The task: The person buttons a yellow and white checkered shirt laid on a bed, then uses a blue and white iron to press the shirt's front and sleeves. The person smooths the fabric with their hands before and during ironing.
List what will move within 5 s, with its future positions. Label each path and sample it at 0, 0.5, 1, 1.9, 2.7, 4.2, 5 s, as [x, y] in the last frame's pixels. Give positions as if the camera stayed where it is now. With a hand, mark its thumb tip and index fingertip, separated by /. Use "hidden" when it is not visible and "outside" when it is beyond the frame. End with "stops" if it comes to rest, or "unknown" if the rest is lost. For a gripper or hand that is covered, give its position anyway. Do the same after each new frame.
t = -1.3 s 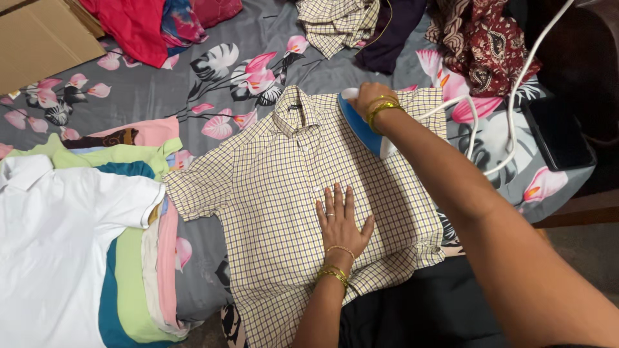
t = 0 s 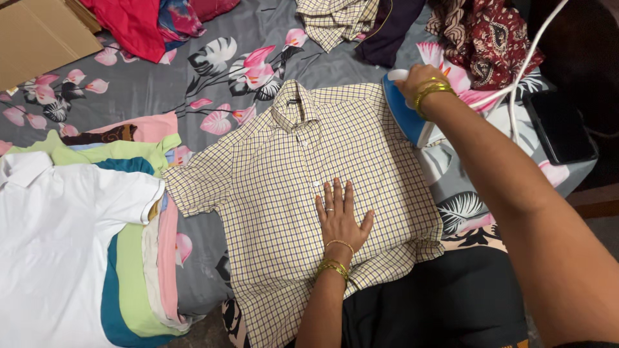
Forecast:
blue and white iron: [410, 109] [427, 114] [437, 117] [474, 159] [397, 237] [294, 199] [284, 178]
left hand: [371, 210]/[346, 183] [370, 211]/[345, 184] [370, 212]/[345, 185] [369, 217]/[342, 189] [283, 259]/[258, 250] [238, 202]/[226, 196] [245, 157]/[232, 158]
right hand: [395, 83]/[416, 79] [413, 87]/[438, 85] [423, 85]/[448, 85] [458, 137]/[484, 132] [389, 219]/[407, 209] [280, 171]/[299, 174] [271, 157]/[288, 156]

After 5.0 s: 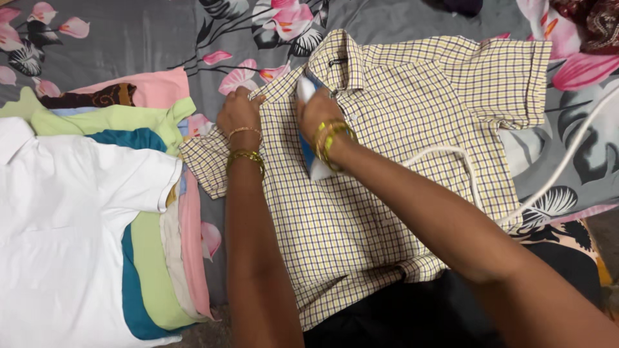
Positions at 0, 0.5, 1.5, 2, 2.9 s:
blue and white iron: [315, 130] [323, 155] [305, 162] [281, 131] [316, 201]
left hand: [263, 97]/[245, 98] [211, 154]/[198, 142] [226, 182]/[215, 164] [227, 179]/[211, 165] [236, 193]/[198, 202]
right hand: [300, 102]/[321, 100] [300, 127]/[321, 126] [278, 137]/[297, 134] [255, 98]/[275, 99] [284, 188]/[299, 175]

